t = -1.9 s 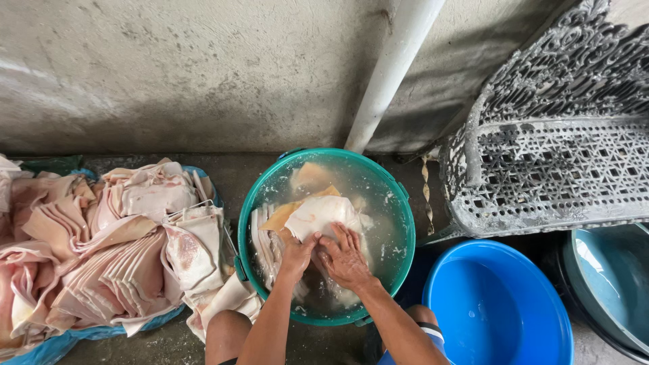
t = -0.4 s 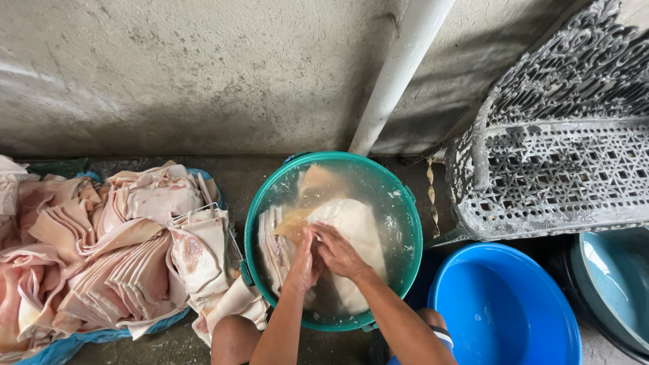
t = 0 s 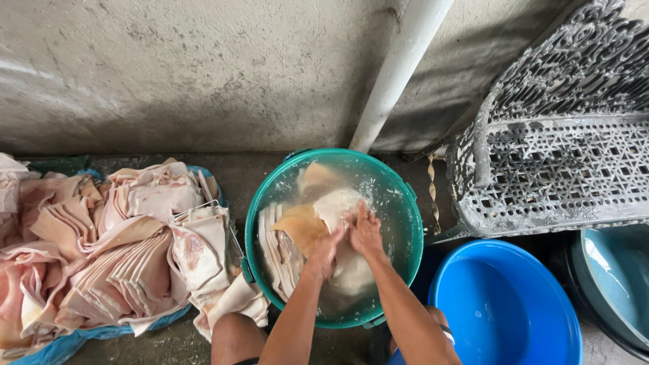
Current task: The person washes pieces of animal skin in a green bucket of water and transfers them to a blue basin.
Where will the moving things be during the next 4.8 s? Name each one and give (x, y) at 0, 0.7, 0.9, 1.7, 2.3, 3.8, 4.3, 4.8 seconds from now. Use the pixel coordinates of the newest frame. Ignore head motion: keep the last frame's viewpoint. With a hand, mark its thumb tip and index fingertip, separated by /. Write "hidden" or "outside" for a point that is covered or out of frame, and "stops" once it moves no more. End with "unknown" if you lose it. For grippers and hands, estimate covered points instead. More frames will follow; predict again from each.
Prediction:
large white skin piece: (345, 228) (361, 209) (357, 226) (338, 238) (339, 238) (347, 207) (333, 217) (332, 229)
orange-tan skin piece: (300, 227) (306, 224) (294, 222) (286, 224) (290, 224) (299, 230) (292, 232) (285, 230)
left hand: (342, 229)/(339, 228) (352, 214)/(328, 206) (332, 213)/(339, 214) (314, 230)/(319, 221) (313, 227)/(318, 223) (326, 215)/(338, 212) (321, 230)/(315, 232) (318, 212)/(318, 222)
right hand: (342, 223)/(364, 206) (373, 206)/(369, 201) (381, 208)/(373, 205) (317, 232)/(314, 216) (324, 235)/(327, 214) (366, 204)/(363, 199) (332, 229)/(339, 207) (366, 223)/(372, 218)

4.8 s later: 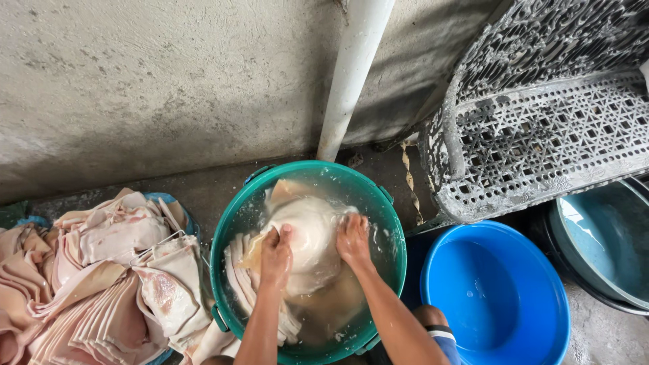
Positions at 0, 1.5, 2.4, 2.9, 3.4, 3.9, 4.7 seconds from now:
large white skin piece: (307, 238) (314, 294) (320, 298) (316, 297) (328, 291) (313, 295) hidden
orange-tan skin piece: (256, 250) (312, 231) (318, 240) (301, 229) (304, 222) (327, 237) (302, 188)
left hand: (288, 226)/(290, 235) (290, 243)/(289, 244) (299, 253)/(295, 248) (270, 241)/(289, 232) (300, 255)/(293, 237) (302, 236)/(289, 216) (305, 193)/(300, 187)
right hand: (343, 225)/(348, 218) (322, 234)/(331, 212) (286, 235)/(282, 224) (297, 264)/(297, 234) (303, 248)/(301, 223) (338, 217)/(344, 209) (336, 226)/(339, 217)

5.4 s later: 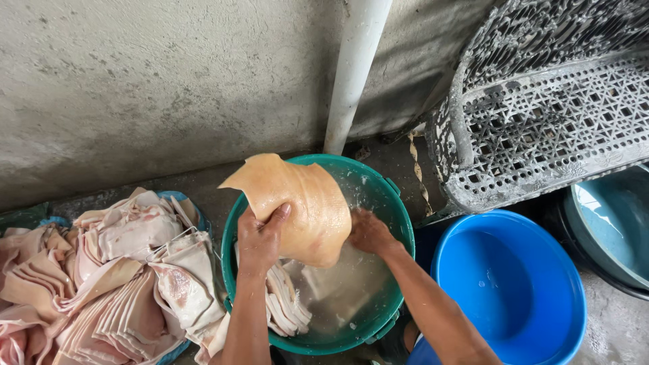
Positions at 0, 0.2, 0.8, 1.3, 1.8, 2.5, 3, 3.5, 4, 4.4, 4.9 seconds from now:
orange-tan skin piece: (299, 208) (302, 213) (306, 231) (301, 229) (279, 240) (273, 220) (278, 233) (279, 192) (281, 213) (284, 213) (275, 217)
narrow white skin piece: hidden hidden (373, 234) (339, 228) (310, 240) (306, 235) (315, 242) (315, 213) (316, 239) (321, 241) (310, 236)
left hand: (287, 205)/(284, 196) (293, 214)/(289, 204) (279, 231)/(275, 221) (284, 238)/(285, 233) (275, 237)/(287, 231) (288, 231)/(296, 237) (302, 237)/(299, 239) (310, 225)/(303, 195) (301, 229)/(297, 203) (302, 229)/(302, 224) (297, 225)/(289, 207)
right hand: (344, 239)/(346, 211) (352, 259)/(345, 226) (371, 227)/(371, 219) (341, 203)/(355, 203) (325, 218)/(321, 210) (302, 247)/(296, 238) (321, 227)/(342, 209) (344, 217)/(357, 185) (323, 229)/(344, 197) (337, 222)/(337, 217) (319, 198)/(313, 195)

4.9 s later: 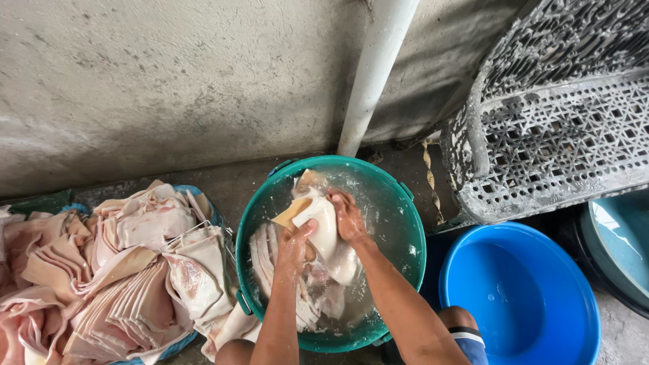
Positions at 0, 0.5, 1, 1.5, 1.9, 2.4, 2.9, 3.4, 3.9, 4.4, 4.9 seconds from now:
large white skin piece: hidden (339, 159) (361, 118) (362, 168) (357, 177) (355, 178) (356, 179) (358, 177) (360, 178) (366, 170) (371, 177)
orange-tan skin piece: (292, 213) (360, 187) (387, 162) (378, 199) (375, 207) (374, 208) (375, 208) (377, 208) (379, 209) (390, 206) (389, 212)
narrow white skin piece: (327, 233) (327, 214) (337, 181) (339, 211) (336, 220) (335, 221) (336, 221) (337, 219) (338, 219) (343, 210) (345, 221)
left hand: (315, 221)/(307, 203) (319, 196)/(309, 174) (322, 171)/(320, 139) (327, 202)/(319, 191) (325, 210)/(320, 194) (321, 214)/(317, 194) (324, 213)/(317, 197) (324, 211)/(317, 195) (325, 212)/(317, 196) (330, 209)/(323, 186) (336, 210)/(332, 190)
right hand: (336, 196)/(329, 193) (348, 227)/(346, 195) (367, 193)/(373, 165) (365, 215)/(371, 190) (361, 224)/(369, 197) (361, 226)/(368, 200) (362, 227)/(371, 199) (362, 227)/(372, 200) (364, 228)/(373, 200) (371, 224)/(380, 195) (372, 229)/(383, 198)

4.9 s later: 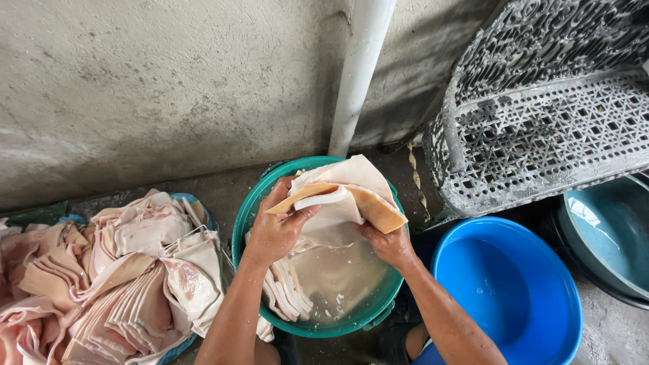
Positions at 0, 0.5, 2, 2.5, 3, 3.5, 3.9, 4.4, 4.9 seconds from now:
large white skin piece: (351, 173) (350, 177) (506, 224) (527, 234) (494, 237) (482, 248) (485, 250) (492, 234) hidden
orange-tan skin piece: (369, 205) (369, 207) (523, 258) (531, 256) (495, 256) (478, 262) (482, 264) (478, 271) (478, 271)
narrow white skin piece: (329, 215) (328, 217) (478, 241) (504, 240) (472, 246) (457, 258) (458, 258) (458, 265) (458, 265)
left hand: (318, 203)/(314, 185) (318, 205)/(314, 188) (472, 227)/(473, 205) (506, 227)/(508, 221) (481, 233)/(487, 230) (455, 253)/(459, 234) (442, 269)/(454, 252) (462, 245)/(471, 228) (394, 212)/(401, 189)
right hand: (355, 224)/(365, 194) (354, 225)/(363, 198) (485, 262)/(501, 245) (502, 259)/(516, 251) (469, 264)/(475, 260) (463, 271)/(471, 268) (453, 270)/(471, 269) (468, 252)/(473, 250) (404, 219)/(409, 205)

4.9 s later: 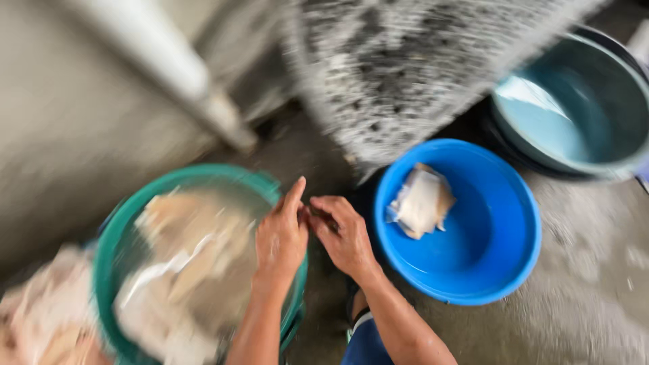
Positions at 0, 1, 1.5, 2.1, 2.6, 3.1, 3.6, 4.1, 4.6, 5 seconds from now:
pale cream skin piece: hidden (245, 242) (226, 270) (221, 242) (223, 253) (214, 266) (223, 258) (229, 257) (194, 251) (215, 256)
left hand: (303, 212)/(300, 180) (181, 302)/(169, 278) (185, 295)/(166, 282) (217, 260)/(206, 259) (212, 272)/(223, 265) (204, 277)/(219, 264) (186, 283)/(209, 275) (234, 278)/(235, 268) (233, 272)/(206, 244) (160, 268)/(191, 244)
right hand: (314, 220)/(314, 200) (210, 288)/(211, 288) (214, 274)/(209, 264) (254, 218)/(254, 202) (232, 231)/(243, 218) (210, 257)/(215, 235) (194, 273)/(200, 251) (186, 266)/(200, 246) (214, 244)/(213, 247) (181, 291)/(182, 251)

